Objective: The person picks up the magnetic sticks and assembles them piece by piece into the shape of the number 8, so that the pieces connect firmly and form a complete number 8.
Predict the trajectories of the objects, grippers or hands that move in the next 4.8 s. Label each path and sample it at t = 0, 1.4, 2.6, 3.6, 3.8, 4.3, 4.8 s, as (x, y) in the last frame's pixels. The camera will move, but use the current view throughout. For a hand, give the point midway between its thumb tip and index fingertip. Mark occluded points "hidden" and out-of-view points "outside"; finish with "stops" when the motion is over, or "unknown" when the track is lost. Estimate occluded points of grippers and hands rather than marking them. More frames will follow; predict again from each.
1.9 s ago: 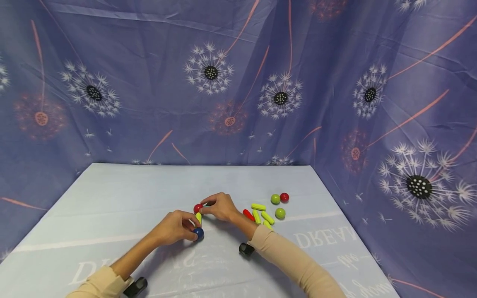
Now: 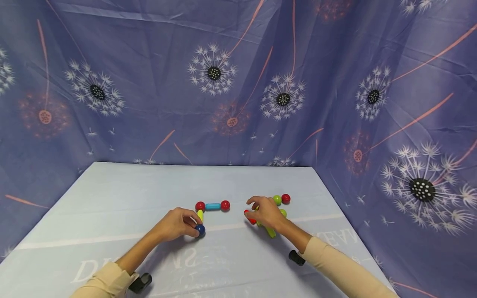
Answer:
red magnetic stick: (250, 217) (247, 217) (233, 219) (215, 228) stops
right hand: (246, 210) (248, 220) (232, 222) (214, 231) (213, 232) (213, 233) (230, 218)

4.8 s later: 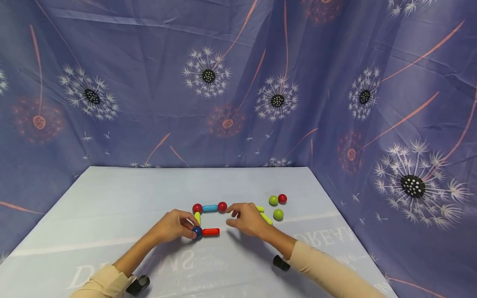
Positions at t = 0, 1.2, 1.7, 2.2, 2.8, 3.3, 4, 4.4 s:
green magnetic ball: (278, 214) (278, 215) (278, 214) (266, 210) (240, 219) (231, 226) (226, 229) (225, 230)
right hand: (226, 219) (278, 214) (278, 216) (265, 212) (238, 222) (230, 230) (225, 233) (223, 233)

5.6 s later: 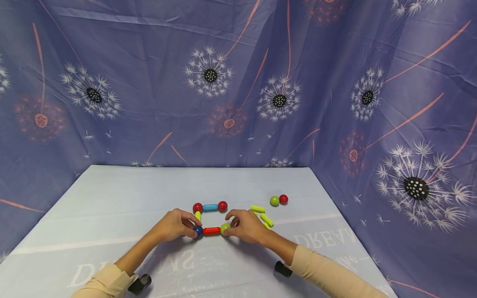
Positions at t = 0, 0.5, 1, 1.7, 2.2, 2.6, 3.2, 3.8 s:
lime magnetic stick: (256, 220) (256, 220) (256, 220) (254, 218) (253, 218) (252, 219) (251, 219) (238, 214)
right hand: (224, 229) (239, 213) (255, 214) (252, 219) (251, 220) (249, 222) (248, 221) (236, 213)

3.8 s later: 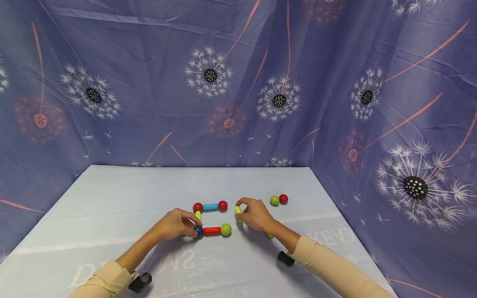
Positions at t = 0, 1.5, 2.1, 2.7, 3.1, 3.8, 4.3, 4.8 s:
magnetic stick and ball assembly: (198, 216) (198, 216) (198, 215) (198, 216) (198, 216) (200, 211) (201, 205) (201, 205)
red magnetic stick: (212, 231) (212, 231) (212, 231) (212, 231) (212, 231) (213, 224) (214, 217) (213, 216)
green magnetic ball: (226, 229) (226, 229) (226, 229) (226, 229) (226, 229) (226, 223) (227, 216) (227, 215)
lime magnetic stick: (238, 214) (225, 214) (224, 215) (224, 216) (224, 216) (225, 211) (225, 205) (225, 204)
left hand: (198, 233) (198, 233) (198, 233) (198, 233) (198, 233) (200, 227) (200, 218) (199, 216)
right hand: (236, 213) (222, 214) (221, 210) (220, 211) (222, 211) (226, 223) (226, 219) (225, 217)

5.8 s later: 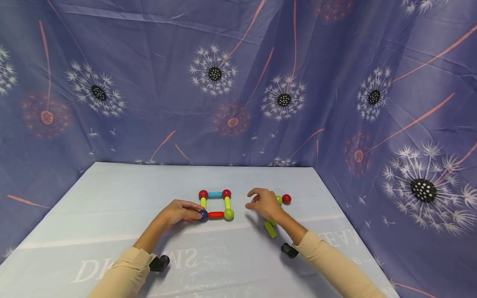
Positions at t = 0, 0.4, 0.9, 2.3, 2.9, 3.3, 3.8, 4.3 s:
lime magnetic stick: (261, 208) (261, 208) (259, 208) (254, 205) (244, 205) (236, 204) (226, 209) (219, 217)
right hand: (247, 203) (256, 205) (256, 209) (252, 207) (242, 207) (235, 206) (224, 211) (218, 220)

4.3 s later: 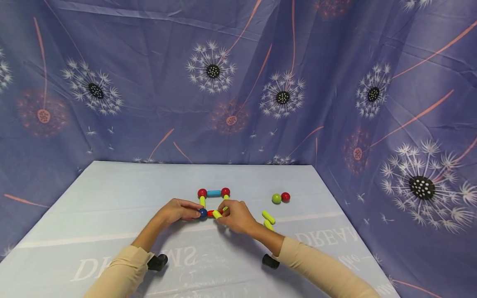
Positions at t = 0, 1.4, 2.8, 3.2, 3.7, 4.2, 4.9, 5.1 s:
lime magnetic stick: (218, 215) (207, 224) (203, 224) stops
right hand: (216, 219) (206, 226) (201, 229) (202, 230) (211, 218) (245, 202) (273, 195) (275, 197)

